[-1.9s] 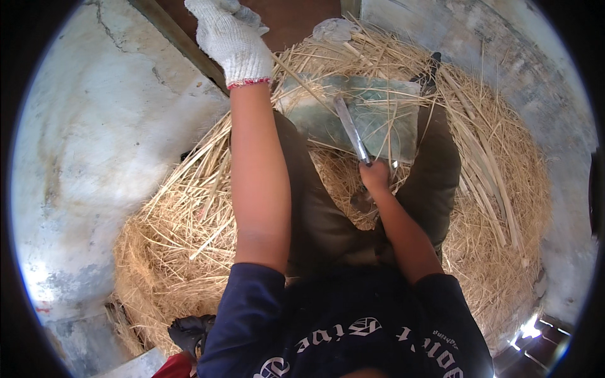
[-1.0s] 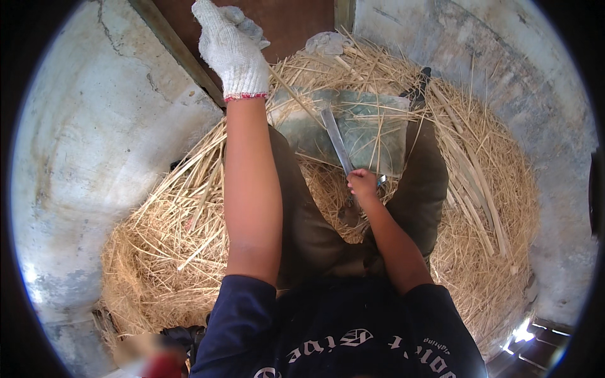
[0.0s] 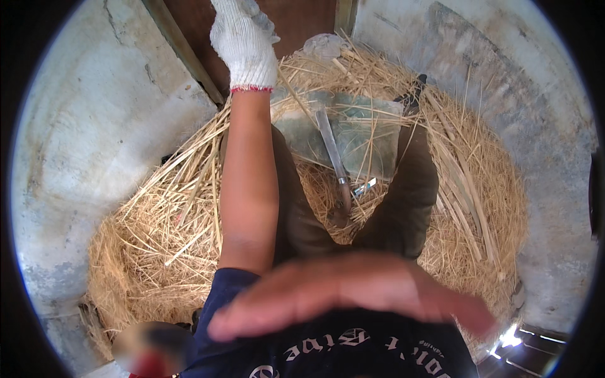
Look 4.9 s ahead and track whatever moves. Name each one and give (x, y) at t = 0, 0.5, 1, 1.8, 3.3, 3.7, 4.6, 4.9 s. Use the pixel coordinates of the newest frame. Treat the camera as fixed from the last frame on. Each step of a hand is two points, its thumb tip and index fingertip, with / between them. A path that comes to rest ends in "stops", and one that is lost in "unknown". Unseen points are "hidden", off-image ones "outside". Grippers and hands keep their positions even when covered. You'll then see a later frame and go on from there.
long thin bamboo strip: (283, 79) (284, 79) (285, 89) (279, 96) (271, 82) stops
left hand: outside/(243, 6) outside/(248, 13) outside/(250, 17) outside/(254, 16) outside/(231, 19) outside/(236, 17) outside/(233, 17) outside/(236, 12)
right hand: (483, 255)/(248, 257) outside outside (294, 329)/(323, 359) (344, 133)/(335, 128) (367, 121)/(322, 102) (346, 142)/(323, 111) (352, 142)/(326, 111)

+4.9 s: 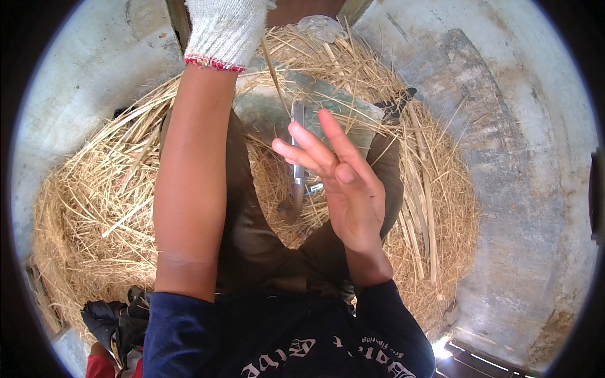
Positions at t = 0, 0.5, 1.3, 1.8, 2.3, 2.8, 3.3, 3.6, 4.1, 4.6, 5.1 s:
machete with wooden handle: (298, 167) (298, 167) (298, 167) (298, 167) (298, 167) (298, 167) (298, 167) (298, 167) (298, 167) (303, 162) (356, 141)
long thin bamboo strip: (268, 58) (270, 58) (272, 58) (273, 58) (274, 58) (274, 59) (274, 60) (273, 63) (275, 52) (272, 49) (278, 33)
right hand: (351, 164)/(323, 110) (362, 172)/(323, 115) (362, 171)/(320, 129) (363, 170)/(337, 111) (347, 176)/(331, 140) (332, 193)/(326, 121) (335, 198)/(327, 119) (363, 163)/(325, 115) (311, 164)/(313, 167) (295, 171)/(299, 172) (337, 145)/(336, 147)

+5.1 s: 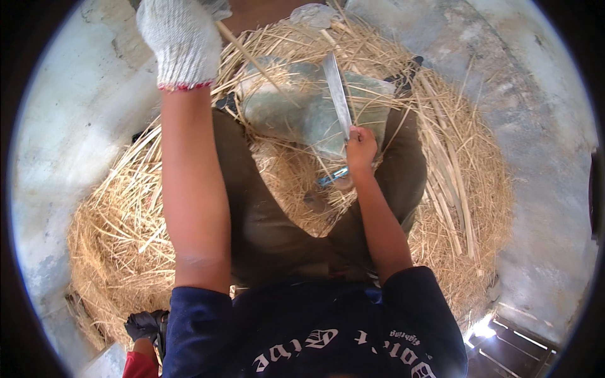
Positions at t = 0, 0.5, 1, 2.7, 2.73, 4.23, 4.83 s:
machete with wooden handle: (344, 117) (387, 85) (392, 78) (328, 138) (326, 141) (297, 167) (297, 168)
long thin bamboo strip: (230, 38) (228, 34) (228, 32) (228, 30) (228, 26) (255, 25) (248, 30)
right hand: (352, 127)/(352, 129) (375, 113)/(369, 113) (378, 115)/(372, 115) (325, 143)/(327, 148) (326, 144)/(328, 151) (323, 163)/(326, 183) (321, 161)/(323, 182)

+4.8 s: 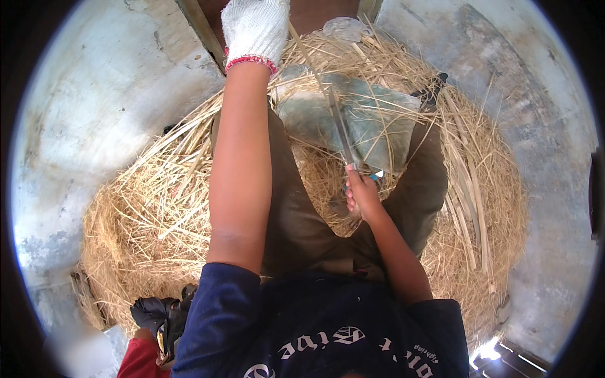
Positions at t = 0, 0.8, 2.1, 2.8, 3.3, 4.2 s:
machete with wooden handle: (346, 147) (359, 148) (357, 151) (358, 151) (355, 151) (344, 155)
long thin bamboo strip: (296, 37) (276, 16) hidden hidden hidden hidden
left hand: outside (277, 47)/(272, 37) (293, 23)/(303, 31) (273, 31)/(274, 27) (241, 162)/(242, 166) (237, 194)/(230, 190)

